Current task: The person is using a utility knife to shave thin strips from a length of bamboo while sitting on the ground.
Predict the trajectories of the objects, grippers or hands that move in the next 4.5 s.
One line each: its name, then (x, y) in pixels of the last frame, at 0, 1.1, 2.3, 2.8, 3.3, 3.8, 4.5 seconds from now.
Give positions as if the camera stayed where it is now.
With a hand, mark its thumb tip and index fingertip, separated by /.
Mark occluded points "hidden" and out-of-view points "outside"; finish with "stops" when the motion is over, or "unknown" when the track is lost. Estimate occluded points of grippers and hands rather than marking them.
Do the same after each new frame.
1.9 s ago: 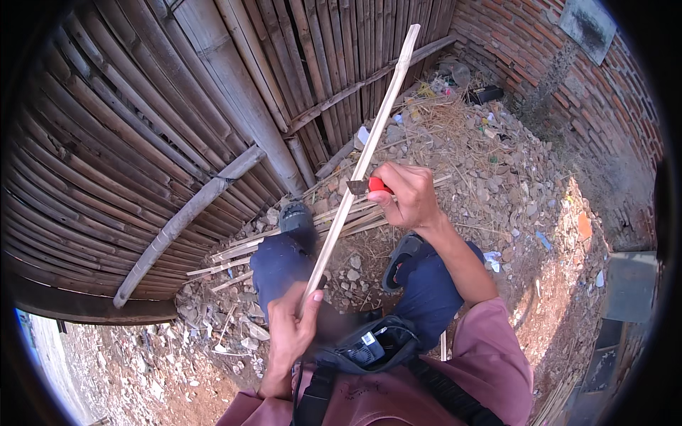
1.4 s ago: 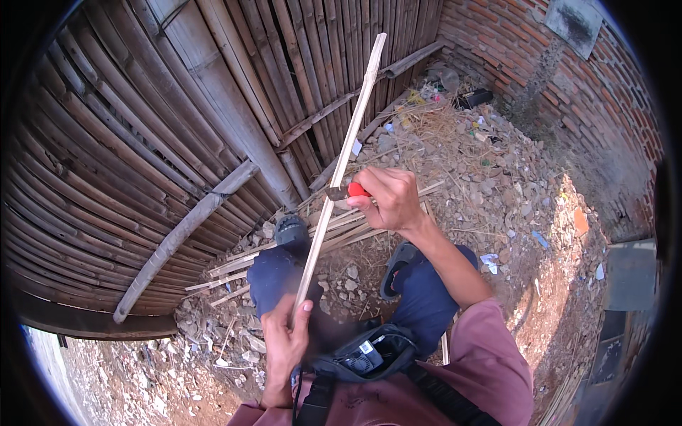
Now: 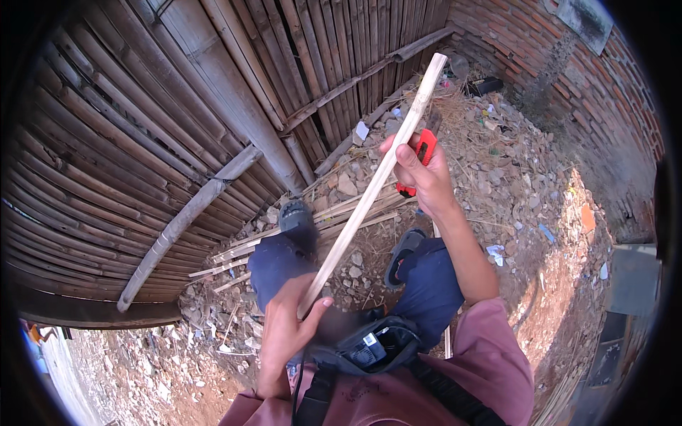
pale bamboo strip: (377, 183) (357, 173) (352, 174) (351, 180) (353, 178) (353, 185) (350, 184)
red utility knife: (423, 150) (364, 218) (363, 215) (385, 187) (368, 203) (402, 171) (373, 190)
left hand: (325, 296)/(315, 275) (338, 250)/(329, 230) (339, 250)/(330, 231) (337, 254)/(328, 238) (337, 253)/(329, 236) (336, 257)/(327, 238) (333, 259)/(324, 242)
right hand: (396, 145)/(380, 148) (337, 236)/(366, 215) (339, 231)/(368, 212) (362, 195)/(389, 190) (344, 216)/(375, 205) (379, 177)/(404, 179) (353, 193)/(380, 189)

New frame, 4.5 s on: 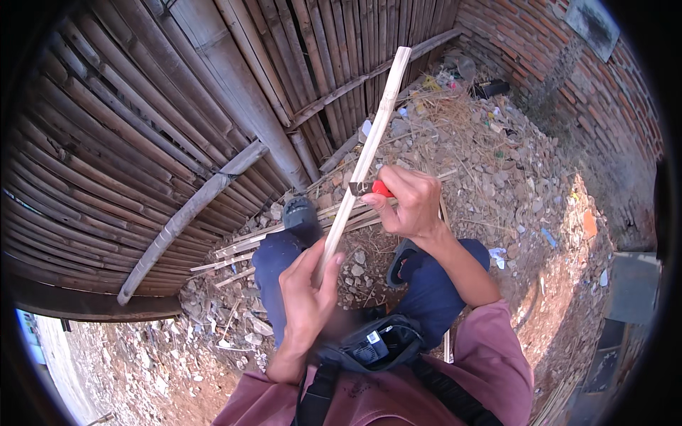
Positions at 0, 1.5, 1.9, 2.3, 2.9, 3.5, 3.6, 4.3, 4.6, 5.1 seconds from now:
pale bamboo strip: (357, 182) (362, 198) (345, 193) (344, 187) (348, 181) (335, 190) (344, 188) (394, 207) (399, 218) (348, 174)
red utility knife: (380, 189) (403, 154) (437, 140) (390, 155) (354, 216) (387, 177) (392, 170) (446, 153) (496, 124) (438, 145)
left hand: (339, 257)/(329, 239) (333, 279)/(335, 263) (320, 276)/(329, 264) (318, 265)/(336, 261) (326, 262)/(333, 250) (319, 267)/(327, 258) (324, 265)/(334, 255) (333, 330)/(322, 294) (311, 324)/(302, 306) (298, 294)/(297, 301)
right hand: (361, 191)/(387, 188) (389, 152)/(404, 156) (445, 116)/(418, 128) (387, 161)/(385, 168) (336, 229)/(361, 213) (407, 139)/(397, 147) (377, 159)/(370, 163) (436, 126)/(439, 142) (498, 89)/(494, 103) (445, 122)/(419, 114)

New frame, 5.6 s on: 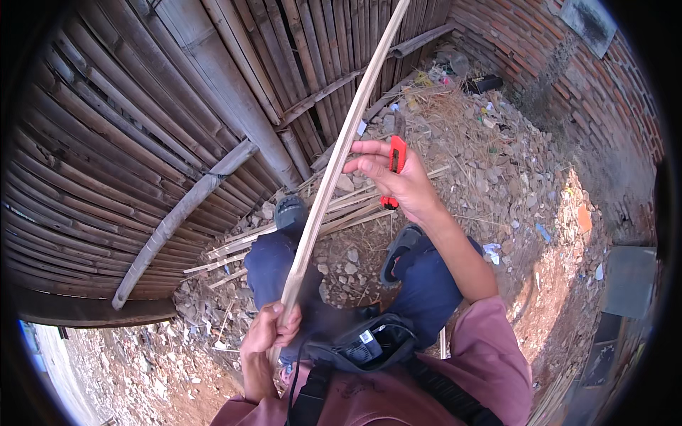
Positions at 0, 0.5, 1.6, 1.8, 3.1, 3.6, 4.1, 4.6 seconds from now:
pale bamboo strip: (336, 166) (356, 172) (337, 156) (337, 156) (344, 164) (353, 171) (344, 167) (356, 176)
red utility knife: (396, 160) (402, 162) (331, 252) (339, 236) (359, 200) (409, 117) (408, 145) (413, 149)
left hand: (280, 302)/(292, 322) (310, 294)/(305, 285) (302, 273)/(312, 286) (303, 277)/(310, 288) (297, 293)/(304, 306) (294, 307)/(297, 316) (289, 303)/(279, 310) (277, 295)/(254, 267)
right hand: (359, 163)/(350, 146) (362, 161)/(351, 150) (314, 268)/(339, 245) (320, 252)/(347, 233) (338, 212)/(363, 202) (400, 120)/(403, 133) (382, 137)/(372, 119) (382, 152)/(383, 132)

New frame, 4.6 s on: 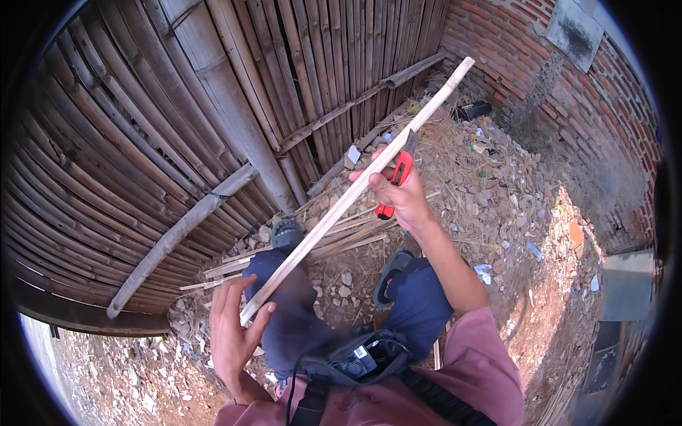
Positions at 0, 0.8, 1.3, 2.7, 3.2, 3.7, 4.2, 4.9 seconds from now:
pale bamboo strip: (350, 197) (349, 197) (347, 190) (334, 228) (347, 229) (336, 224) (339, 228) (318, 235)
red utility knife: (401, 173) (361, 208) (346, 231) (412, 160) (403, 181) (379, 196) (372, 206) (404, 159)
left hand: (276, 306)/(255, 278) (318, 256)/(315, 240) (319, 256)/(316, 239) (308, 293)/(304, 283) (321, 290)/(303, 257) (330, 250)/(328, 256) (329, 259)/(322, 262) (301, 277)/(310, 300)
right hand: (373, 176)/(374, 158) (344, 216)/(357, 202) (326, 244)/(349, 228) (410, 145)/(390, 143) (382, 176)/(365, 174) (371, 205)/(359, 194) (350, 219)/(375, 210) (403, 163)/(405, 174)

